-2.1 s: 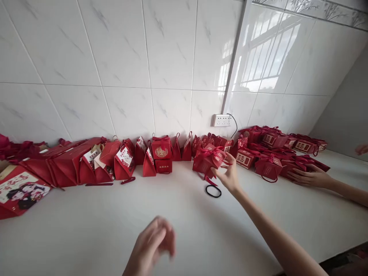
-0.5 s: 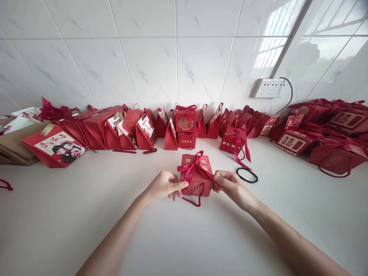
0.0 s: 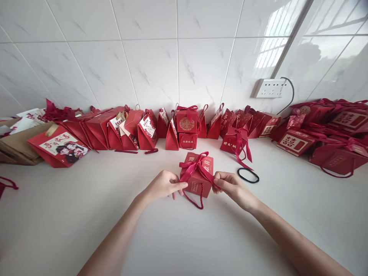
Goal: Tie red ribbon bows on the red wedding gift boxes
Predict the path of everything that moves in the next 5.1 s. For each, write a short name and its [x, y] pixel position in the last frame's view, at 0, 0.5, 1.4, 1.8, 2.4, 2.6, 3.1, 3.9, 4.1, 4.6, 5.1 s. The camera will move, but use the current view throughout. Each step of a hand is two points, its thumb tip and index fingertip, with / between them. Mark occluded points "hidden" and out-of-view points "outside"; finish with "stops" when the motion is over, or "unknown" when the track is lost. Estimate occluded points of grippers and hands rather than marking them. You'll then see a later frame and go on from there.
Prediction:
red gift box with rope handle: [197, 176] [197, 176] [199, 176] [202, 176] [199, 176] [200, 177] [196, 187] [198, 189] [197, 195] [197, 195] [200, 193]
red satin ribbon: [197, 164] [198, 163] [201, 162] [205, 163] [201, 165] [201, 166] [197, 172] [197, 181] stops
left hand: [188, 183]/[180, 193] [179, 165]/[175, 182] [160, 157]/[155, 168] [143, 153]/[139, 163] [183, 166]/[186, 168] [185, 170]/[179, 178] [174, 159]/[170, 166] [176, 161]/[170, 167] [175, 160]/[169, 167] [177, 177]/[167, 189] [182, 190]/[179, 190]
right hand: [212, 179]/[217, 190] [210, 182]/[217, 192] [264, 156]/[270, 169] [288, 154]/[291, 167] [213, 174]/[216, 186] [216, 173]/[221, 183] [229, 171]/[235, 185] [240, 195]/[238, 206] [235, 197]/[237, 207] [216, 189]/[217, 186] [220, 175]/[227, 189]

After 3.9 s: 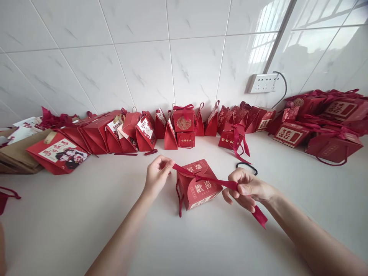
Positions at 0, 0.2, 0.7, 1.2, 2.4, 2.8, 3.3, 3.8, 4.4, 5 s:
left hand: [175, 159]/[170, 167] [174, 159]/[169, 167] [177, 175]/[168, 188] [182, 187]/[179, 188] [187, 177]/[179, 191] [184, 180]/[172, 192] [183, 184]/[175, 199] [183, 185]/[176, 199] [185, 184]/[181, 199] [186, 184]/[181, 199]
right hand: [238, 187]/[237, 198] [233, 190]/[236, 200] [215, 184]/[217, 181] [218, 170]/[226, 183] [216, 172]/[228, 184] [216, 171]/[229, 182] [216, 171]/[226, 182] [215, 173]/[226, 183] [217, 175]/[225, 185] [217, 176]/[224, 186]

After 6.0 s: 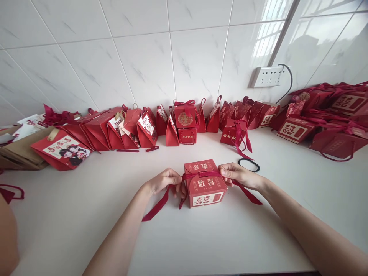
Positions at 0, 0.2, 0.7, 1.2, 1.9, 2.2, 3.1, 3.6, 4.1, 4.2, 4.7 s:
red gift box with rope handle: [205, 184] [205, 184] [206, 184] [208, 188] [214, 197] stops
red satin ribbon: [203, 173] [203, 173] [204, 174] [198, 172] [206, 173] [212, 175] [204, 175] [208, 177] stops
left hand: [185, 180]/[180, 194] [184, 180]/[176, 193] [188, 179]/[182, 195] [180, 169]/[181, 171] [202, 174]/[203, 180] [219, 168]/[219, 172] [205, 179]/[209, 182] [206, 172]/[211, 178] [203, 170]/[209, 174] [204, 171]/[210, 175] [203, 172]/[202, 188]
right hand: [220, 172]/[228, 179] [220, 172]/[229, 179] [229, 175]/[237, 184] [205, 169]/[200, 174] [207, 171]/[206, 161] [210, 173]/[209, 178] [207, 171]/[206, 174] [211, 171]/[208, 172] [210, 183]/[209, 185] [209, 181]/[208, 184] [212, 180]/[213, 185]

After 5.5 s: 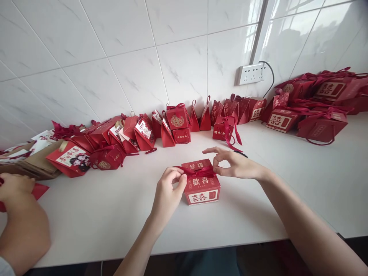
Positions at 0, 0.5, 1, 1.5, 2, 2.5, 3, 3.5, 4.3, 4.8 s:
red satin ribbon: [199, 173] [189, 170] [202, 173] [201, 173] [204, 172] [203, 174] [206, 173] [205, 176] [200, 170] [200, 169]
left hand: [184, 175]/[183, 185] [189, 175]/[187, 184] [189, 179]/[192, 174] [189, 178]/[191, 174] [190, 176]/[185, 187] [189, 176]/[183, 186] [189, 164]/[189, 165] [190, 168]/[190, 169] [142, 150]/[141, 154] [199, 185]/[196, 166]
right hand: [215, 173]/[217, 175] [192, 168]/[196, 172] [202, 160]/[208, 161] [209, 172]/[217, 177] [216, 170]/[227, 173] [220, 169]/[229, 170] [221, 167]/[223, 170] [218, 173]/[223, 175] [265, 123]/[249, 141] [208, 165]/[205, 155]

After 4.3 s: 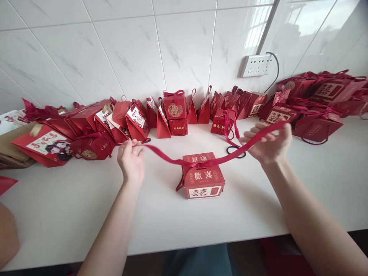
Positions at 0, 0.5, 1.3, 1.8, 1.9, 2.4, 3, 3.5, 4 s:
red gift box with rope handle: [203, 176] [202, 176] [203, 185] [204, 182] stops
red satin ribbon: [199, 165] [199, 163] [199, 180] [199, 178] [198, 178] [198, 178] [200, 171] stops
left hand: [134, 139]/[132, 144] [197, 181]/[194, 160] [194, 173]/[196, 158] [194, 177]/[196, 160] [195, 177]/[195, 159] [196, 176]/[196, 159] [199, 179]/[195, 176] [195, 163]/[191, 169] [187, 165]/[178, 174]
right hand: [274, 117]/[253, 136] [208, 159]/[205, 149] [205, 173]/[206, 177] [205, 163]/[209, 170] [204, 163]/[207, 170] [199, 165]/[206, 170] [205, 160]/[203, 163] [214, 175]/[229, 175] [225, 181]/[236, 181]

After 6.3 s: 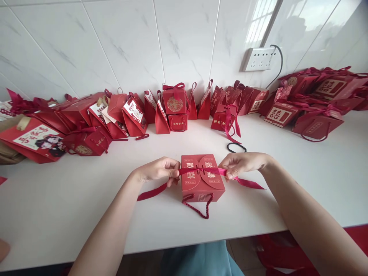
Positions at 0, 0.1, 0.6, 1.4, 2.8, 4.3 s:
red satin ribbon: [201, 169] [200, 169] [199, 168] [193, 165] [197, 164] [202, 166]
left hand: [184, 174]/[171, 177] [184, 174]/[172, 178] [179, 175]/[170, 178] [187, 171]/[181, 177] [201, 153]/[192, 156] [198, 161]/[197, 172]
right hand: [227, 180]/[237, 175] [227, 180]/[237, 174] [223, 164]/[228, 170] [196, 161]/[195, 155] [198, 167]/[197, 169] [209, 202]/[193, 151]

